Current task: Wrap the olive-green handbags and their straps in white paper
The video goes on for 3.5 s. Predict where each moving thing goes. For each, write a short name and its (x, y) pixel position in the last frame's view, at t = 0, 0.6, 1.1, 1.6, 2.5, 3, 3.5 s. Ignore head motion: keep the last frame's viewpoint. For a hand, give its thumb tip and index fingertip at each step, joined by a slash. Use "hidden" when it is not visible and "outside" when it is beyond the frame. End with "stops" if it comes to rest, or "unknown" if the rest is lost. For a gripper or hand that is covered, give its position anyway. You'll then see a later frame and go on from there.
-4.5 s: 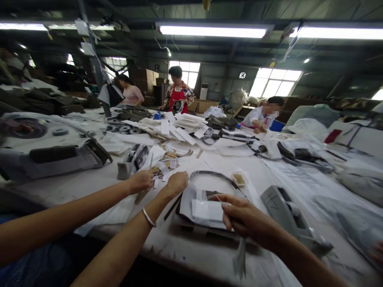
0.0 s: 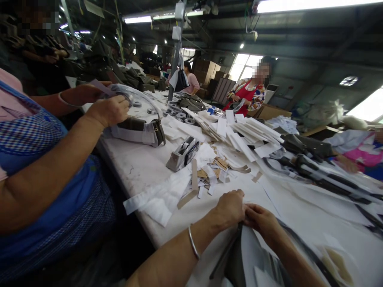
olive-green handbag in white paper: (257, 261) outside outside (270, 272) hidden hidden hidden
small white-faced cardboard strip: hidden hidden hidden (241, 167) (241, 167) (241, 162) (252, 169)
left hand: (248, 207)/(247, 202) (243, 193)/(240, 193) (248, 196)/(239, 200) (233, 199)/(234, 199) (234, 167)/(230, 163) (235, 163)/(231, 160) (255, 171)/(250, 173)
right hand: (241, 209)/(242, 210) (245, 207)/(240, 207) (268, 231)/(262, 227) (276, 244)/(273, 259) unknown

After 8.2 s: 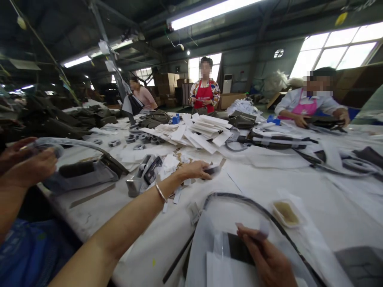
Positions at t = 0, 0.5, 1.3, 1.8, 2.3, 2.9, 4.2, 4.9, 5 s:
olive-green handbag in white paper: (235, 255) (241, 274) (241, 268) (237, 268) (246, 274) (243, 271) (241, 267) (238, 267) (237, 268)
coiled strap wrapped in white paper: (211, 170) (222, 215) (228, 203) (226, 207) (227, 207) (228, 208) (216, 208) (217, 210) (216, 211)
small white-faced cardboard strip: (261, 229) (262, 230) (261, 227) (264, 231) (253, 200) (231, 195) (220, 198) stops
left hand: (211, 179)/(210, 175) (243, 203)/(230, 207) (224, 196)/(225, 189) (221, 199)/(220, 193) (223, 198)/(223, 194) (228, 198)/(226, 191) (220, 193)/(215, 195) (218, 194)/(220, 199) (220, 196)/(221, 199)
right hand: (245, 240)/(240, 232) (246, 239)/(241, 234) (247, 236)/(242, 231) (246, 239)/(245, 235) (234, 211)/(238, 209) (232, 200)/(228, 196) (221, 203)/(215, 200) (219, 202)/(228, 204) (219, 204)/(226, 201)

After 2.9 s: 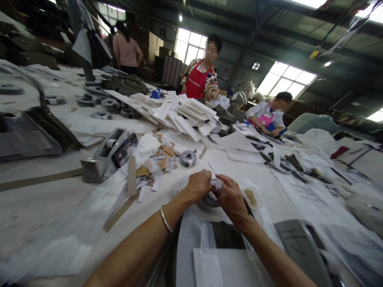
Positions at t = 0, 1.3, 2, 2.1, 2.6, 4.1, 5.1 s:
olive-green handbag in white paper: (221, 251) (225, 250) (221, 251) (221, 251) (222, 254) (218, 282) (225, 274)
coiled strap wrapped in white paper: (211, 195) (205, 197) (204, 199) (204, 200) (207, 199) (181, 211) (189, 203)
small white-faced cardboard strip: (215, 184) (209, 187) (211, 187) (211, 187) (211, 193) hidden (193, 194)
left hand: (211, 187)/(210, 180) (207, 182)/(203, 184) (207, 183)/(206, 187) (209, 185)/(208, 188) (210, 202)/(209, 189) (193, 200)/(193, 195) (196, 201)/(190, 193)
right hand: (217, 188)/(213, 185) (212, 193)/(207, 190) (211, 192)/(216, 193) (211, 194)/(214, 190) (211, 197)/(212, 198) (192, 217)/(190, 198) outside

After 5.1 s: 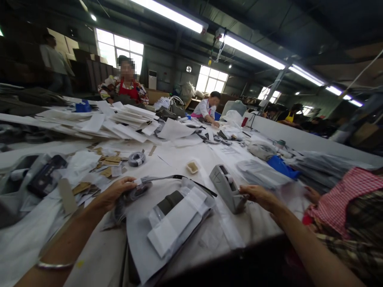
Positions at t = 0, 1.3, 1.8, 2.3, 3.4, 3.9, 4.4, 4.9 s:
olive-green handbag in white paper: (174, 219) hidden (173, 220) (164, 219) (169, 224) (173, 212) stops
coiled strap wrapped in white paper: (136, 190) hidden (140, 185) (139, 182) (139, 184) (155, 182) stops

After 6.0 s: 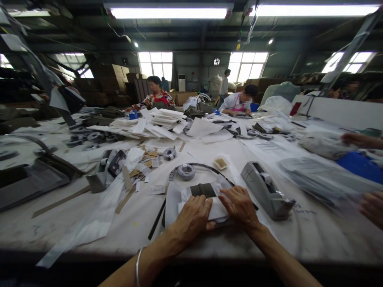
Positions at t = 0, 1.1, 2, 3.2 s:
olive-green handbag in white paper: (200, 203) (201, 196) (231, 145) (225, 146)
coiled strap wrapped in white paper: (186, 171) (191, 171) (201, 138) hidden
left hand: (212, 223)/(211, 204) (172, 175)/(178, 171) (195, 145)/(198, 141) (194, 178)/(199, 174)
right hand: (221, 196)/(220, 192) (221, 193)/(213, 204) (241, 144)/(244, 144) (197, 139)/(198, 141)

